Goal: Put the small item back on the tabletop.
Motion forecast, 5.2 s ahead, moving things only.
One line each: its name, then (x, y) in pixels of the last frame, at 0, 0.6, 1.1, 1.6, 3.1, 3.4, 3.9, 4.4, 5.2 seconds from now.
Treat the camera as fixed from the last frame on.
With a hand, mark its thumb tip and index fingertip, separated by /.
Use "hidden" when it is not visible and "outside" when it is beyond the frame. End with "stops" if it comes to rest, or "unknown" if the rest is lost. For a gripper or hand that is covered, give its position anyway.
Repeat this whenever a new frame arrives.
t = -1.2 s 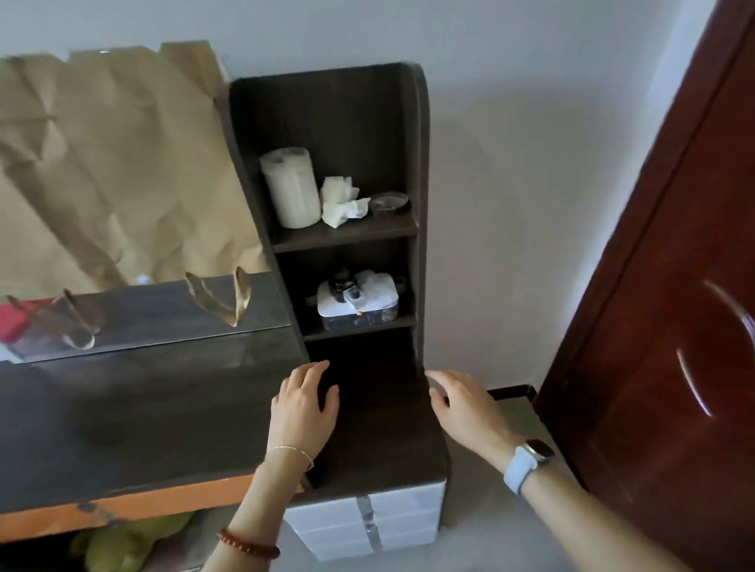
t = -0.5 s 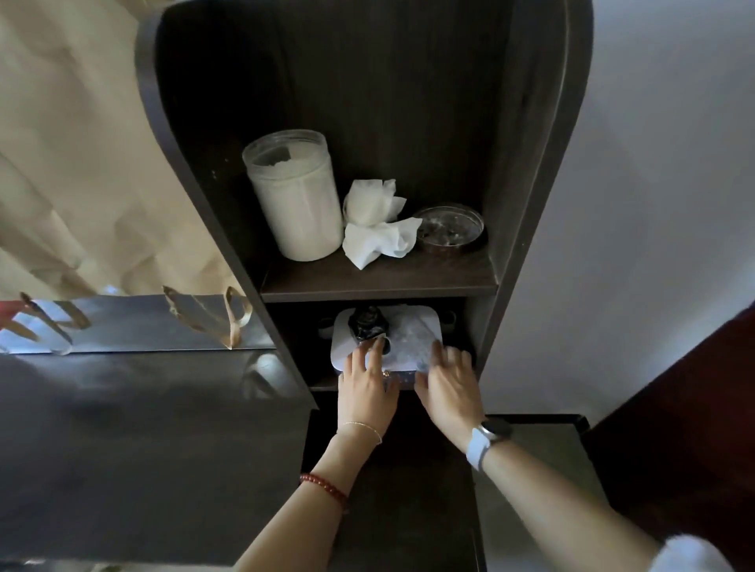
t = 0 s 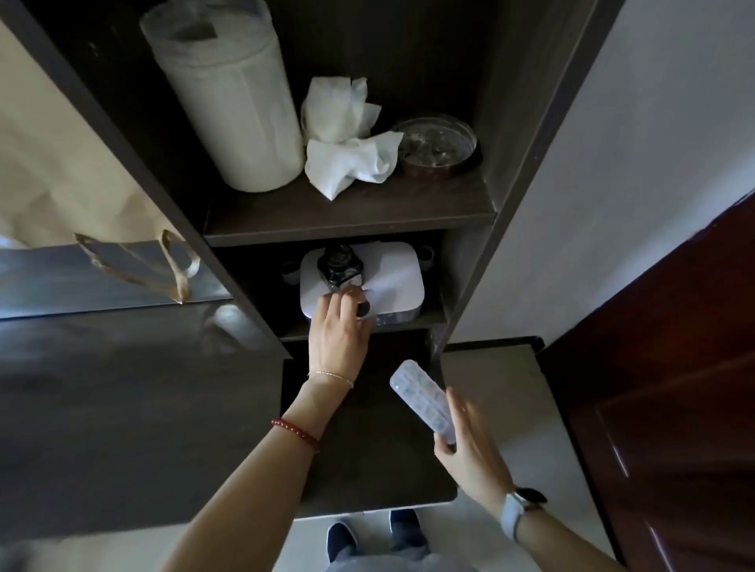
translucent plastic pill case: (423, 400) (367, 424) stops
small clear bottle with black cap: (360, 308) (254, 455) (214, 407) (226, 337) (254, 309) stops
black faceted ink bottle: (340, 267) (340, 267) (340, 267) (340, 267) (348, 266) (343, 307) (210, 377) (219, 315) (230, 310)
left hand: (368, 318)/(358, 297) (265, 461)/(247, 448) (226, 410)/(212, 397) (231, 338)/(227, 327) (358, 289)/(319, 249) (348, 328)/(327, 287) (224, 392)/(203, 364) (223, 333)/(215, 303) (256, 343)/(258, 319)
right hand: (431, 449)/(443, 393) (387, 433)/(374, 404) (294, 366)/(284, 342) (298, 340)/(308, 301) (384, 350)/(383, 294) (383, 342)/(383, 294) (316, 352)/(314, 307) (318, 351)/(315, 303) (363, 331)/(364, 297)

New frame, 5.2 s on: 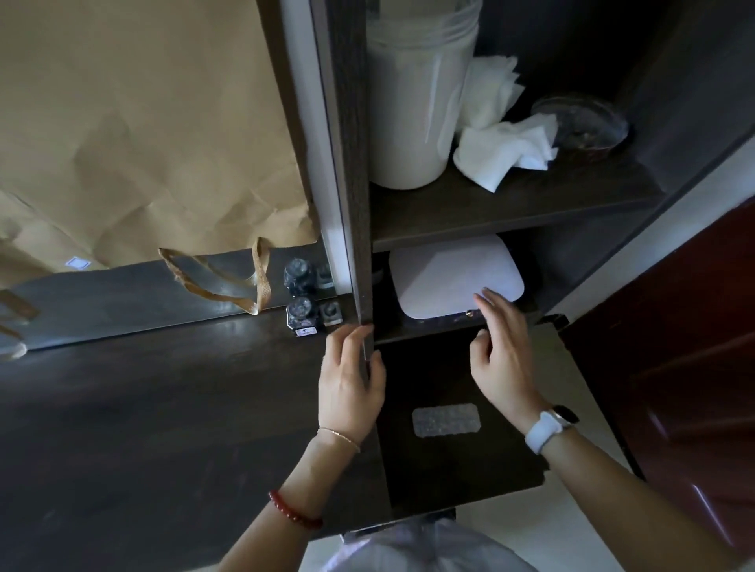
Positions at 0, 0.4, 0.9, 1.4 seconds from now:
storage box with white lid: (455, 277) (455, 277) (460, 284) (420, 406)
left hand: (375, 350)/(370, 325) (439, 345)/(414, 308) (449, 308)/(397, 291) (394, 438)/(340, 393)
right hand: (482, 327)/(474, 293) (499, 290)/(519, 260) (498, 299)/(514, 275) (461, 429)/(479, 393)

